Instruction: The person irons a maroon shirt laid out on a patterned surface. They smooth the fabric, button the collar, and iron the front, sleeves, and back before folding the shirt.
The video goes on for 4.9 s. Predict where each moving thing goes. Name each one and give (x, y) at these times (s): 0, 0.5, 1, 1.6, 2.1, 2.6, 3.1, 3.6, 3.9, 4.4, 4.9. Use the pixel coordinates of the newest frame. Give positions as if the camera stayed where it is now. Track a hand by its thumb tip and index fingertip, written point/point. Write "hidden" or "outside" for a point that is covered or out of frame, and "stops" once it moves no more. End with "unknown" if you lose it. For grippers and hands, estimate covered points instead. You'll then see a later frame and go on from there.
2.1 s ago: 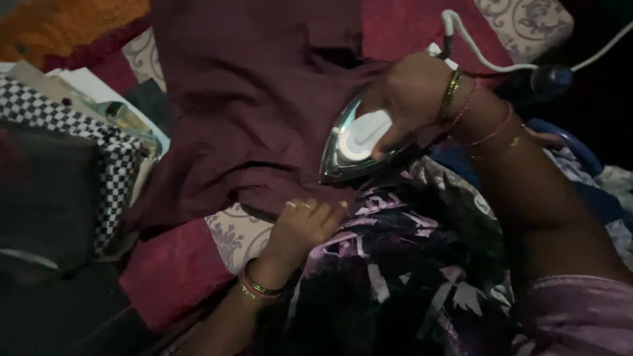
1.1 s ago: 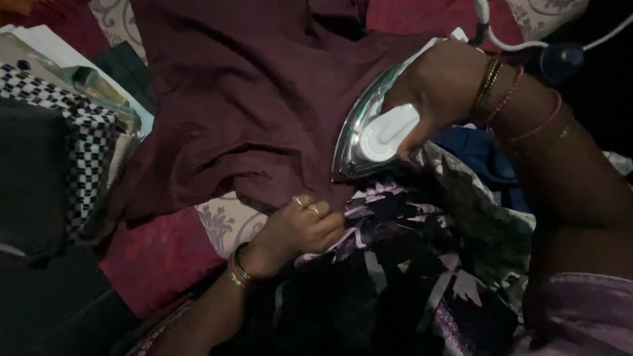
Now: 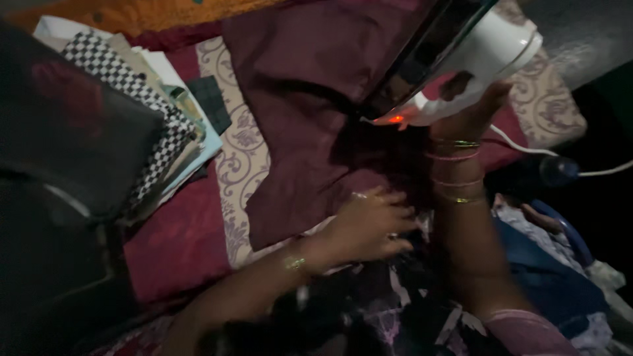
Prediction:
white electric iron: (450, 64) (404, 76) (404, 79) (399, 78) (340, 78) (301, 169) (275, 202) (271, 193) (268, 177) (311, 194) (292, 163)
maroon shirt: (312, 104) (301, 90) (295, 92) (286, 98) (292, 104) stops
left hand: (403, 248)/(405, 224) (267, 191)/(254, 200) (267, 185)/(251, 164) (262, 212)/(223, 164) (275, 222)/(238, 175) (260, 249)/(224, 184) (135, 239)/(170, 182) (134, 234)/(164, 213) (193, 208)/(191, 213) (237, 221)/(229, 209) (255, 222)/(226, 214)
right hand: (507, 87)/(479, 67) (447, 109)/(430, 70) (449, 113)/(430, 72) (439, 110)/(424, 73) (375, 92)/(375, 61) (293, 196)/(291, 150) (261, 232)/(281, 190) (250, 217)/(265, 178) (245, 198)/(259, 160) (309, 207)/(315, 157) (277, 181)/(292, 137)

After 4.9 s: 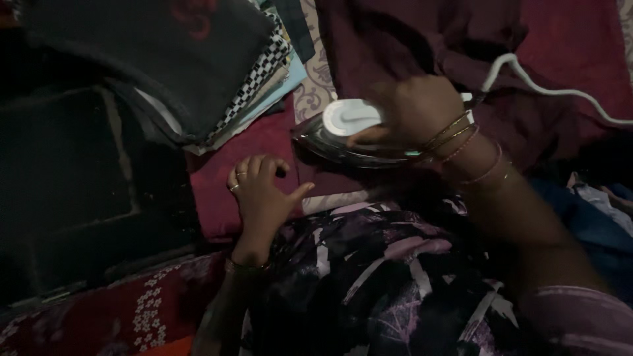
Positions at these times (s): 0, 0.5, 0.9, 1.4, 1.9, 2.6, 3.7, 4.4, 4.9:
white electric iron: (368, 131) (365, 130) (448, 159) outside outside outside outside outside outside
maroon shirt: (420, 49) (420, 49) (420, 49) (420, 49) (420, 49) (420, 49) (420, 49) (420, 49) (584, 212)
left hand: (309, 184)/(282, 170) (305, 183)/(276, 169) (301, 184)/(275, 168) (332, 163)/(327, 149) (377, 180)/(372, 127) (378, 185)/(380, 131) (376, 202)/(392, 160) (391, 186)/(401, 171) (340, 239)/(349, 214)
right hand: (350, 147)/(374, 101) (351, 150)/(369, 111) (426, 170)/(457, 140) (625, 108)/outside outside outside outside outside outside

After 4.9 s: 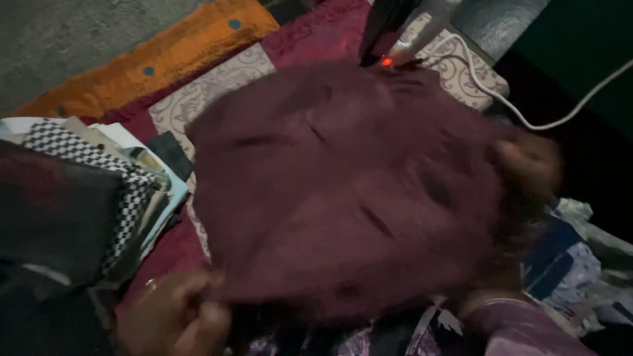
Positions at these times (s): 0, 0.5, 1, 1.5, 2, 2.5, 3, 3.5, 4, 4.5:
maroon shirt: (346, 183) (260, 94) (254, 114) (286, 167) (275, 172) (281, 171) (273, 166) (259, 169) (257, 164) (280, 175)
left hand: (210, 299)/(210, 273) (118, 55)/(59, 22) (250, 192)/(206, 175) (221, 245)/(211, 213) (228, 168)/(215, 161) (236, 123)/(223, 111) (219, 114)/(224, 111) (145, 107)/(138, 107) (171, 111)/(172, 112) (224, 138)/(217, 120)
right hand: (497, 143)/(500, 163) (350, 11)/(351, 4) (339, 114)/(349, 90) (388, 194)/(396, 159) (286, 126)/(294, 88) (296, 98)/(292, 75) (244, 110)/(264, 83) (242, 129)/(254, 94) (245, 118)/(255, 100) (240, 162)/(241, 127)

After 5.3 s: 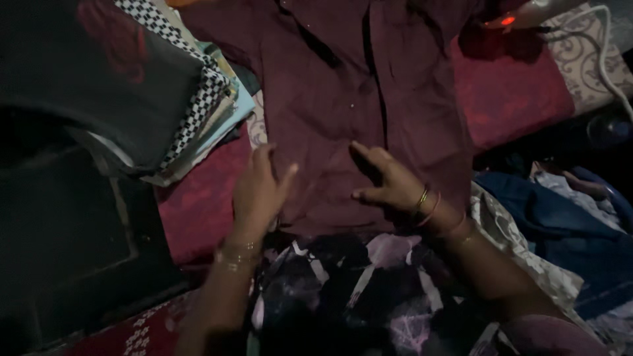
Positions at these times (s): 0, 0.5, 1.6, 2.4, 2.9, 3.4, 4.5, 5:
maroon shirt: (356, 104) (359, 116) (370, 104) (365, 114) (360, 111) (337, 112) (345, 100) (343, 101)
left hand: (296, 164)/(269, 138) (291, 219)/(282, 181) (365, 210)/(361, 160) (307, 251)/(343, 208) (313, 240)/(325, 220) (310, 51)/(302, 47) (334, 37)/outside (340, 24)/(336, 15)
right hand: (353, 195)/(350, 139) (379, 196)/(386, 158) (374, 176)/(367, 154) (460, 200)/(482, 181) (457, 210)/(467, 176) (355, 6)/outside (353, 32)/(373, 10) (388, 28)/(387, 34)

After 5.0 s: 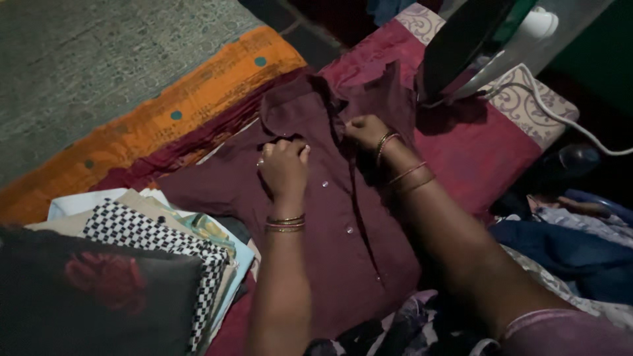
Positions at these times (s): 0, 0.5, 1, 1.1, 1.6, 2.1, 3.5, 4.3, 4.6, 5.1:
white electric iron: (483, 49) (483, 49) (483, 49) (483, 49) (483, 49) (483, 49) (483, 49) (490, 54) (536, 66) (538, 97)
maroon shirt: (331, 203) (330, 210) (326, 215) (326, 216) (325, 213) (325, 215) (336, 205) (323, 190) (325, 189) (339, 190)
left hand: (308, 149)/(302, 144) (306, 145)/(304, 145) (304, 148)/(298, 143) (303, 148)/(293, 142) (296, 145)/(287, 141) (298, 148)/(284, 144) (334, 108)/(318, 99) (406, 124)/(390, 110) (418, 119)/(417, 102) (429, 178)/(406, 144)
right hand: (346, 130)/(347, 133) (317, 143)/(324, 142) (317, 148)/(313, 144) (315, 150)/(311, 144) (309, 152)/(307, 145) (306, 146)/(304, 140) (393, 142)/(391, 125) (491, 75)/(518, 51) (539, 70)/(558, 56) (529, 95)/(578, 70)

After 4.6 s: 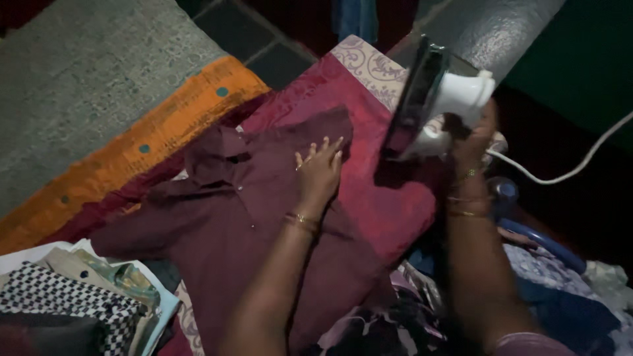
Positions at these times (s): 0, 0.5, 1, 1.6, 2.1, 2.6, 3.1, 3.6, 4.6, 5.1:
white electric iron: (433, 109) (401, 152) (310, 219) (286, 165) (305, 186) (341, 161) (326, 126) (361, 137) (346, 252) (299, 239)
left hand: (340, 157)/(341, 140) (348, 219)/(325, 184) (328, 294)/(299, 252) (324, 309)/(317, 263) (322, 313)/(313, 262) (320, 311)/(306, 254) (319, 309)/(306, 251) (321, 304)/(306, 252) (316, 304)/(274, 244) (311, 307)/(275, 243)
right hand: (446, 109)/(465, 94) (409, 145)/(449, 121) (302, 194)/(286, 174) (269, 126)/(278, 120) (300, 150)/(299, 139) (338, 125)/(329, 107) (322, 97)/(312, 73) (356, 108)/(348, 83) (346, 222)/(341, 186) (288, 211)/(274, 191)

